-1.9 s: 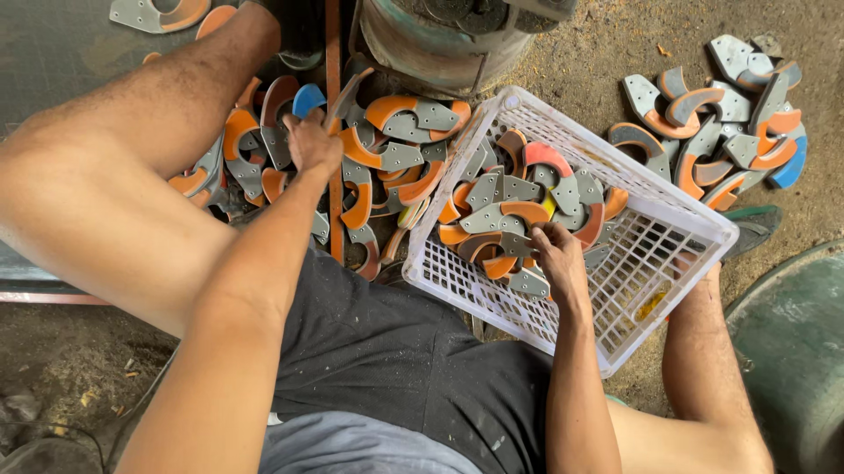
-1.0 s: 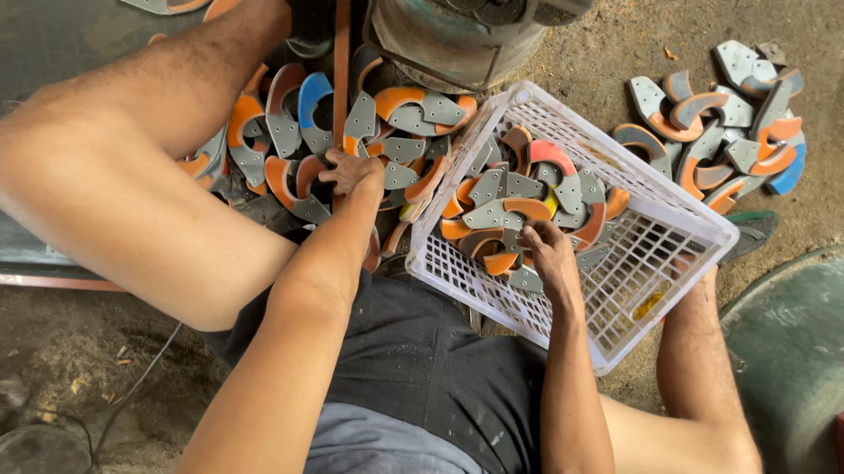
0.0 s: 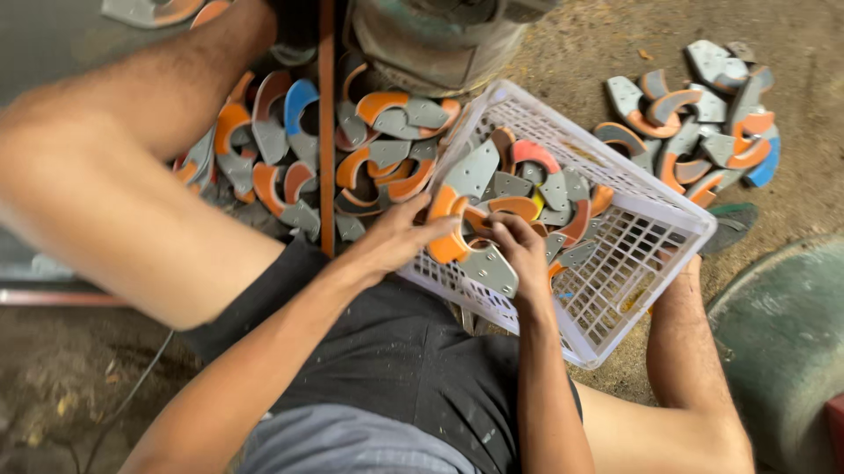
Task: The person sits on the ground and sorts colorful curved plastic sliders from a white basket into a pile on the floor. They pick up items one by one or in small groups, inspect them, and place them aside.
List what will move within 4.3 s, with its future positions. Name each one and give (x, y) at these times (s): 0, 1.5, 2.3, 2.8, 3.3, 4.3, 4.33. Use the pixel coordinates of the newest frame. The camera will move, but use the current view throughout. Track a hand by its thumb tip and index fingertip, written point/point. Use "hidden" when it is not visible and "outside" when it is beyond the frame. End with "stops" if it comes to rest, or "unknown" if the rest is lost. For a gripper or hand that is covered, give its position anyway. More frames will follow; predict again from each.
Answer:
bunch of orange and gray sliders: (464, 221) (488, 209) hidden hidden hidden hidden hidden
bunch of orange and gray sliders: (402, 115) (405, 122) (497, 233) (488, 220) (488, 220) hidden hidden
bunch of black, orange and gray sliders: hidden hidden hidden (368, 134) (375, 166) (468, 222) (483, 222)
left hand: (443, 219)/(440, 206) (391, 143)/(385, 110) (395, 159)/(386, 157) (363, 139)/(366, 97) (375, 148)/(377, 120) (471, 209)/(462, 160) (465, 195)/(457, 158)
right hand: (497, 224)/(489, 219) (521, 225)/(513, 223) (581, 221)/(573, 217) (514, 229)/(507, 228) (520, 229)/(512, 229) (529, 230)/(520, 228) (536, 231)/(527, 229)

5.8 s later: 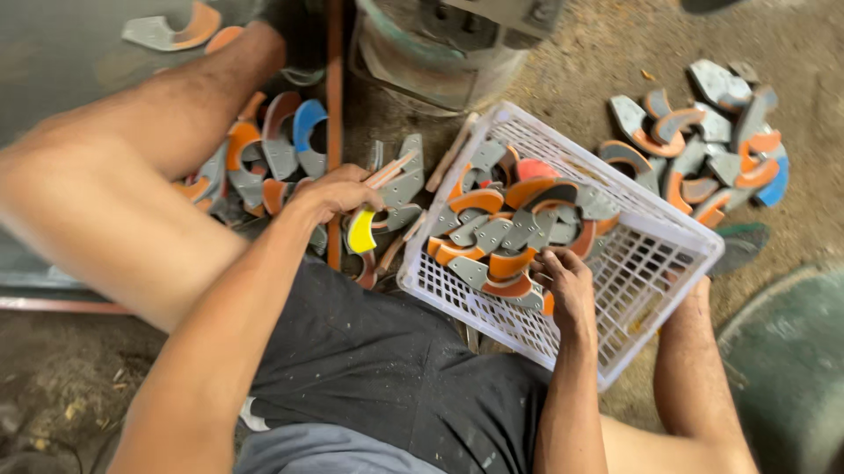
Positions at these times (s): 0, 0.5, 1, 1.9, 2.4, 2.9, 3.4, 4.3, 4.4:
bunch of yellow, orange and gray sliders: (380, 204) (435, 236) (480, 219) (480, 219) (480, 219) (480, 219) (480, 219) (480, 219) hidden
bunch of brown, orange and gray sliders: hidden hidden hidden (428, 184) (436, 180) (437, 170) (438, 173) (413, 250) (456, 267)
left hand: (381, 208)/(379, 203) (399, 271)/(409, 263) (377, 205)/(385, 190) (420, 220)/(420, 204) (433, 207)/(420, 163) (441, 188)/(410, 170) (426, 197)/(410, 178) (407, 269)/(399, 270) (439, 277)/(447, 271)
right hand: (550, 253)/(542, 253) (545, 259)/(537, 258) (576, 262)/(568, 260) (552, 264)/(545, 264) (539, 261)/(532, 261) (539, 270)/(532, 270) (528, 272)/(522, 271) (532, 258)/(524, 257) (532, 261)/(524, 258)

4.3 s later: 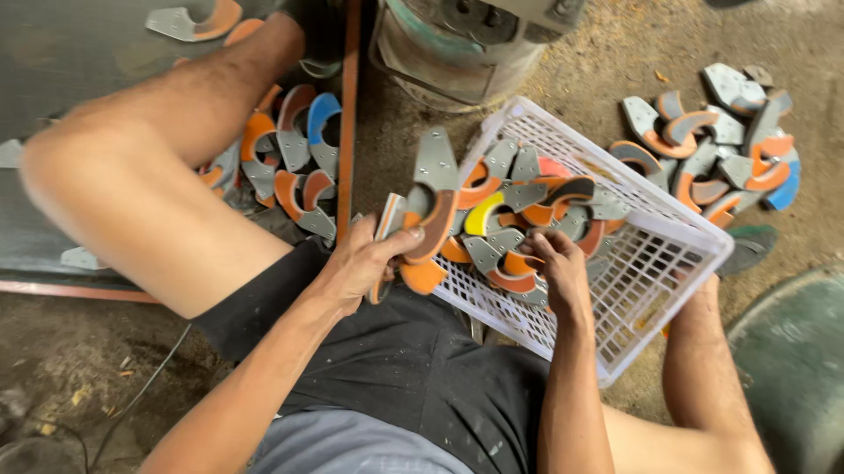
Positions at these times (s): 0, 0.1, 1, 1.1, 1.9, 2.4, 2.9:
white plastic basket: (570, 241) (570, 241) (570, 241) (570, 241) (570, 241) (568, 237) (521, 247)
bunch of brown, orange and gray sliders: (422, 224) (464, 241) (518, 208) (518, 208) (518, 208) hidden hidden
small bunch of orange and gray sliders: hidden (373, 235) (384, 235) (385, 232) (366, 170) (526, 238) (526, 238)
left hand: (420, 234)/(411, 238) (452, 241)/(459, 238) (405, 241)/(388, 230) (410, 249)/(395, 241) (380, 178)/(381, 187) (476, 203)/(449, 183) (397, 219)/(402, 212)
right hand: (539, 236)/(531, 235) (540, 238)/(531, 236) (583, 240)/(576, 240) (577, 239)/(568, 238) (611, 247)/(603, 242) (684, 295)/(703, 298) (645, 274)/(639, 275)

